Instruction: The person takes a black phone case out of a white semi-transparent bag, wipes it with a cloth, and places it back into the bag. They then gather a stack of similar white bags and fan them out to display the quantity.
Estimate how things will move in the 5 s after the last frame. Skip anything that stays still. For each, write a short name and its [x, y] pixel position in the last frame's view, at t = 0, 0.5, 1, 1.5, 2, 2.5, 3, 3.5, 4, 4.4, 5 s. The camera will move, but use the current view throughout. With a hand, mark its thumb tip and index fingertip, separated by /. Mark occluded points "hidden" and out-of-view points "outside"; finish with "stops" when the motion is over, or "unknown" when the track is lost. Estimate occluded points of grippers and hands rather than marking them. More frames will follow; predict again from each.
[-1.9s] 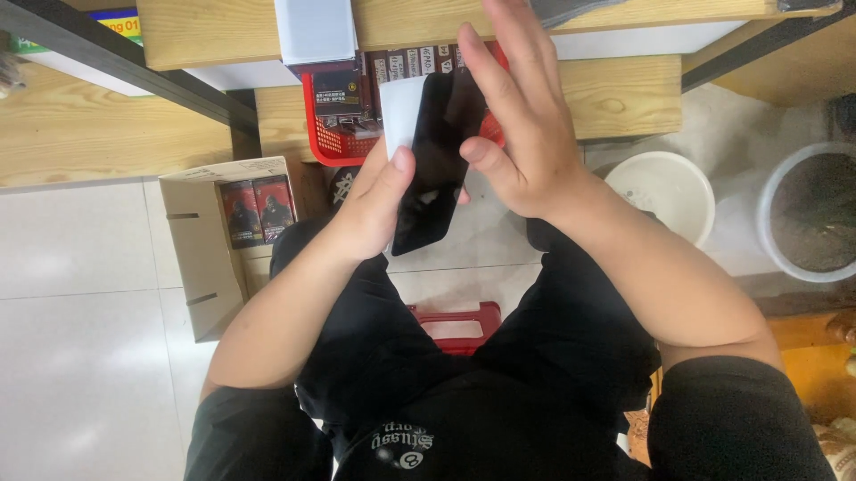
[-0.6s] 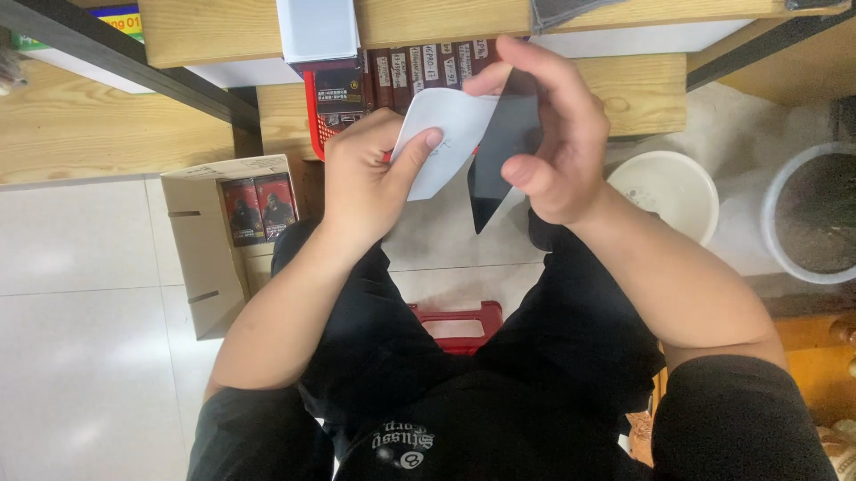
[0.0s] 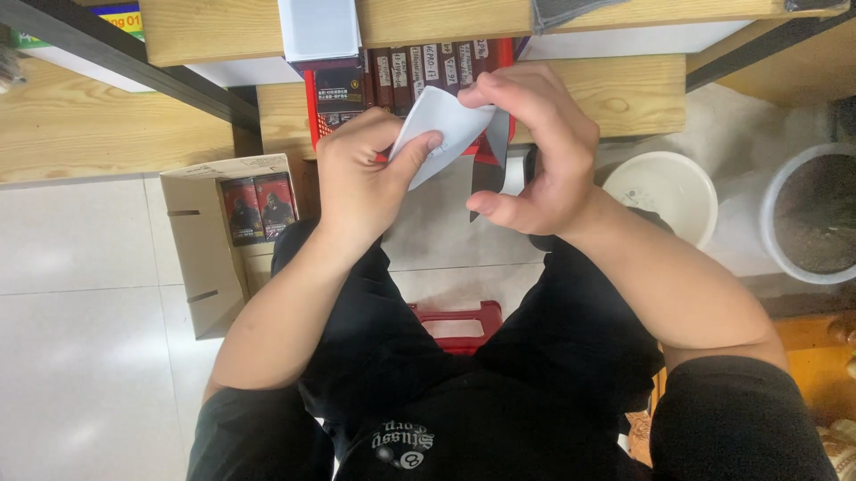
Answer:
thin black phone case: [490, 163] [489, 167] [484, 168] [490, 165] [498, 175] [499, 178] [501, 192] [613, 107] [574, 98] [566, 96] [514, 115]
white semi-transparent bag with handwriting: [443, 134] [434, 121] [435, 122] [445, 155] [456, 192] [446, 201] [440, 199] [453, 158] [448, 158] [448, 167] [447, 179]
left hand: [432, 134]/[418, 158] [430, 133]/[416, 145] [437, 135]/[412, 152] [450, 148]/[438, 157] [469, 204]/[481, 104] [443, 198]/[474, 100] [446, 211]/[480, 106] [452, 194]/[461, 126] [470, 190]/[460, 96] [469, 198]/[462, 98] [445, 194]/[458, 92]
right hand: [469, 198]/[484, 86] [463, 212]/[480, 99] [460, 204]/[477, 94] [460, 198]/[473, 92] [475, 221]/[478, 109] [482, 214]/[478, 106] [494, 235]/[464, 132] [738, 82]/[625, 27] [676, 68]/[625, 10] [666, 70]/[612, 4] [549, 117]/[550, 31]

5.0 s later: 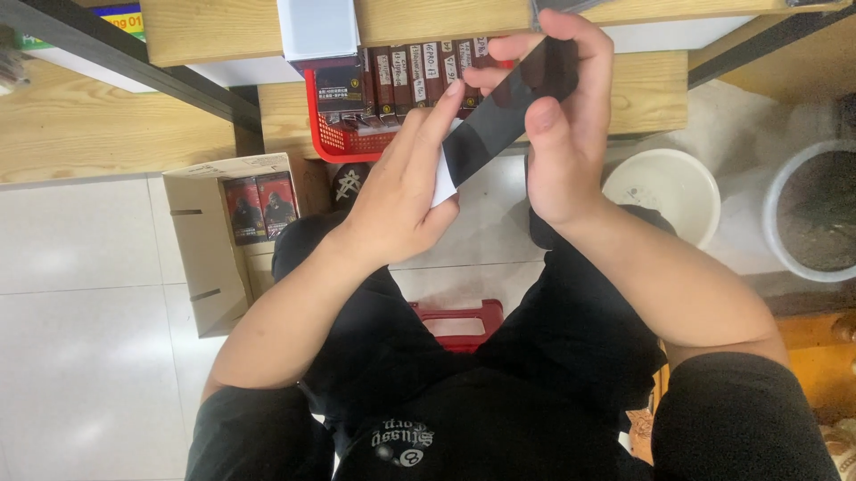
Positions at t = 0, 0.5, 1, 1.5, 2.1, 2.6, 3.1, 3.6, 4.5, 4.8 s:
thin black phone case: [508, 111] [499, 121] [451, 140] [473, 123] [445, 131] [444, 131] hidden hidden hidden hidden
white semi-transparent bag with handwriting: [444, 176] [447, 181] [438, 190] [440, 166] [437, 189] [442, 203] [438, 211] [437, 211] [443, 197] [443, 191]
left hand: [443, 192]/[454, 89] [446, 192]/[456, 92] [454, 175]/[438, 85] [455, 176]/[436, 76] [452, 157]/[434, 71] [443, 157]/[436, 74] [440, 155]/[448, 81] [437, 156]/[451, 85] [446, 159]/[448, 84] [446, 154]/[447, 85]
right hand: [543, 112]/[544, 27] [509, 146]/[527, 45] [431, 172]/[450, 88] [453, 155]/[478, 69] [441, 148]/[437, 90] [441, 141]/[434, 122] [444, 137]/[435, 130] [440, 143]/[437, 138] [451, 134]/[448, 139] [454, 129]/[451, 130]

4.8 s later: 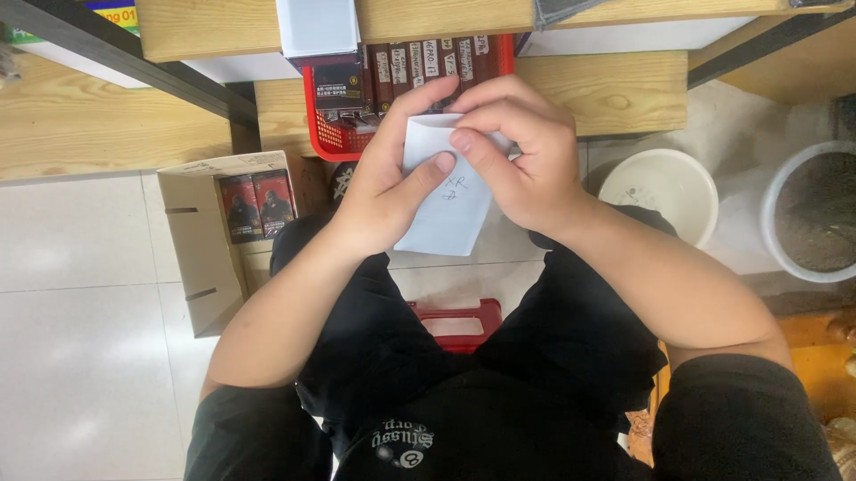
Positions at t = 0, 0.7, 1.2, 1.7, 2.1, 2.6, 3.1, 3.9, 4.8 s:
white semi-transparent bag with handwriting: [445, 191] [443, 190] [443, 192] [424, 168] [421, 156] [430, 155] [395, 153] [449, 138] [491, 140]
left hand: [450, 154]/[451, 84] [423, 131]/[440, 125] [425, 132]/[434, 132] [374, 100]/[385, 105] [372, 101]/[383, 103] [406, 117]/[402, 127] [329, 97]/[349, 121] [421, 131]/[414, 128] [472, 180]/[484, 155]
right hand: [458, 129]/[454, 129] [452, 136]/[451, 136] [451, 137]/[450, 134] [433, 166]/[428, 131] [437, 156]/[442, 151] [448, 142]/[436, 125] [414, 202]/[401, 195] [433, 167]/[420, 130] [528, 63]/[550, 113]

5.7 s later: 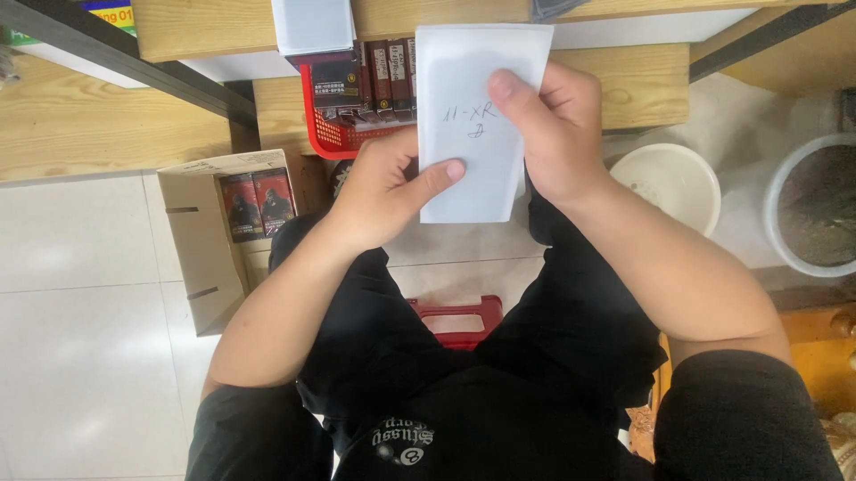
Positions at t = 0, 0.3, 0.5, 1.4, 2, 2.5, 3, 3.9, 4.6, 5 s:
white semi-transparent bag with handwriting: [476, 124] [494, 110] [484, 110] [423, 170] [416, 161] [415, 161] [415, 156] [414, 159] [424, 170] [460, 135]
left hand: [462, 168]/[473, 138] [477, 203]/[487, 172] [471, 185]/[475, 167] [380, 112]/[399, 138] [362, 102]/[391, 120] [367, 106]/[382, 128] [360, 103]/[380, 115] [374, 109]/[395, 115] [395, 112]/[399, 105] [451, 152]/[455, 121]
right hand: [503, 76]/[501, 112] [524, 63]/[519, 98] [516, 67]/[514, 105] [422, 157]/[422, 173] [421, 179]/[421, 179] [424, 189]/[416, 181] [426, 183]/[451, 193] [423, 187]/[443, 192] [432, 155]/[475, 171] [491, 88]/[505, 130]

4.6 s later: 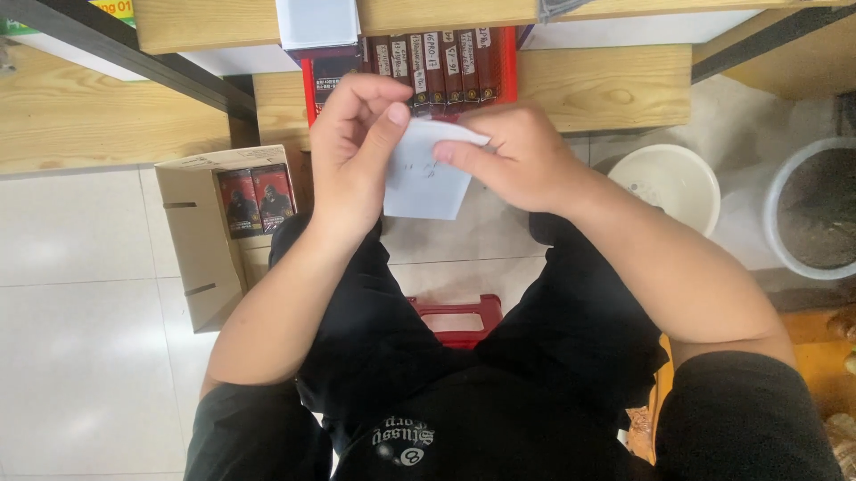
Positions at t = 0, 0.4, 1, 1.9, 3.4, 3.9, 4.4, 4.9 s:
white semi-transparent bag with handwriting: [429, 167] [466, 132] [501, 103] [443, 175] [440, 173] [468, 155] [487, 138] [392, 54]
left hand: [402, 107]/[406, 100] [457, 148]/[462, 117] [473, 200]/[481, 162] [429, 136]/[403, 179] [409, 116]/[428, 130] [445, 140]/[457, 134] [481, 187]/[503, 153] [366, 67]/[339, 16]
right hand: [438, 152]/[480, 168] [499, 84]/[512, 127] [562, 35]/[548, 76] [463, 122]/[484, 159] [466, 116]/[460, 128] [503, 83]/[480, 100] [534, 45]/[524, 84] [495, 43]/[486, 52]

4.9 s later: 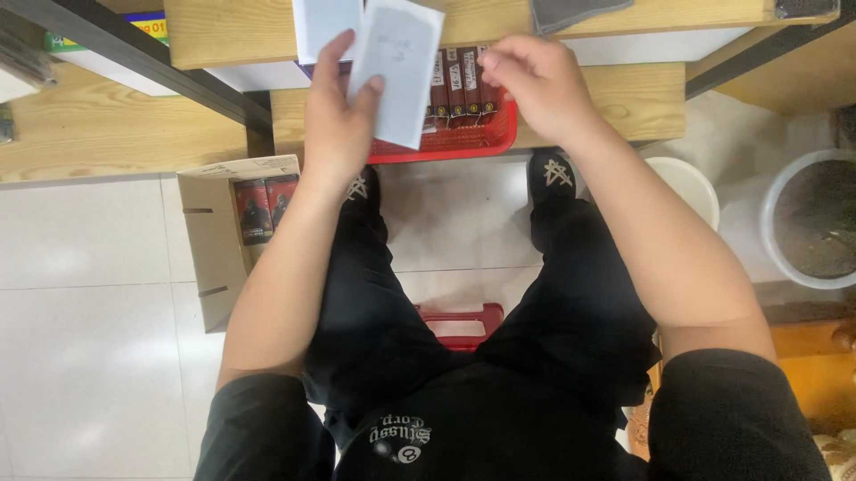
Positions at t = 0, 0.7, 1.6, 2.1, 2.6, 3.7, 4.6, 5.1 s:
white semi-transparent bag with handwriting: [397, 69] outside outside [434, 1] [441, 1] outside [463, 113] [466, 148]
stack of white bags: [324, 25] [324, 25] [236, 43] [402, 27] outside outside [439, 77] [444, 121]
left hand: [373, 81]/[351, 37] [340, 15]/outside [331, 42]/outside [462, 80]/outside [436, 7]/outside outside [439, 125]/[467, 71] [455, 181]/[487, 127]
right hand: [489, 59]/[481, 67] [459, 119]/[457, 109] [459, 160]/[464, 147] [428, 32]/[439, 13] [457, 17]/outside outside [475, 129]/[466, 138] [466, 158]/[457, 166]

